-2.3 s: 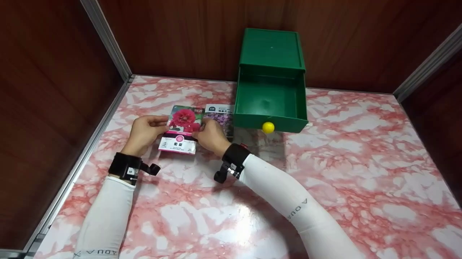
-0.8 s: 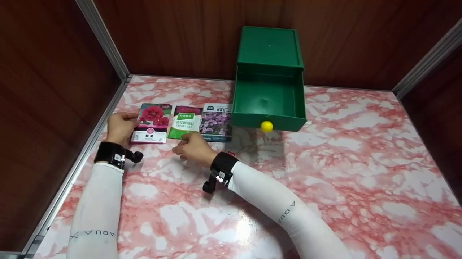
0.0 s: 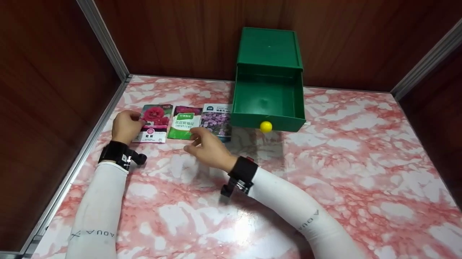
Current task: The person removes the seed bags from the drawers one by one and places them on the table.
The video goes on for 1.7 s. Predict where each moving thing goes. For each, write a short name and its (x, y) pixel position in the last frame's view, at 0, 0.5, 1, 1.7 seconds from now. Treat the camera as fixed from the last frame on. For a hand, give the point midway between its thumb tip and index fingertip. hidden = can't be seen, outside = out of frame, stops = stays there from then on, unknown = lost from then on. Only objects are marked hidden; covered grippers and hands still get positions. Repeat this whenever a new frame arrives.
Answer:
left hand: (146, 116) (164, 101) (208, 85) (239, 60)
right hand: (191, 137) (212, 140) (244, 146) (268, 130)

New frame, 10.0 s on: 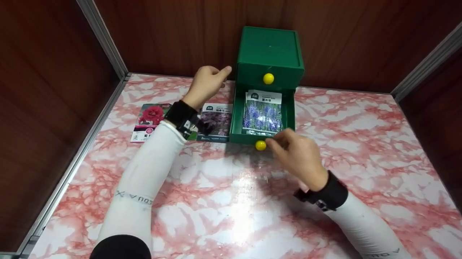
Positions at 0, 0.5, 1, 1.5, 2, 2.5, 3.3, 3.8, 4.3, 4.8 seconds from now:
lavender seed bag: (263, 114) (263, 114) (264, 114) (265, 113) (264, 113) (264, 113) (278, 119) (294, 120) (318, 113) (337, 118)
left hand: (229, 74) (249, 93) (259, 112) (261, 120) (258, 118) (257, 113) (267, 121) (284, 118) (306, 117) (328, 137)
right hand: (274, 139) (282, 113) (278, 112) (276, 118) (275, 114) (280, 111) (298, 110) (313, 112) (336, 105) (353, 109)

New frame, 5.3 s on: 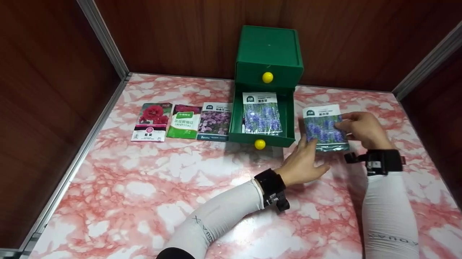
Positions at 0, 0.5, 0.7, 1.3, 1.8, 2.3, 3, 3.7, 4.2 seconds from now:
lavender seed bag: (326, 128) (308, 133) (306, 133) (301, 132) (300, 133) (298, 134) (300, 137) (296, 140) (296, 140)
left hand: (325, 149) (313, 152) (310, 151) (305, 150) (304, 151) (304, 151) (310, 166) (268, 114) (260, 120)
right hand: (340, 119) (324, 126) (320, 128) (315, 128) (313, 130) (313, 130) (312, 129) (308, 105) (278, 111)

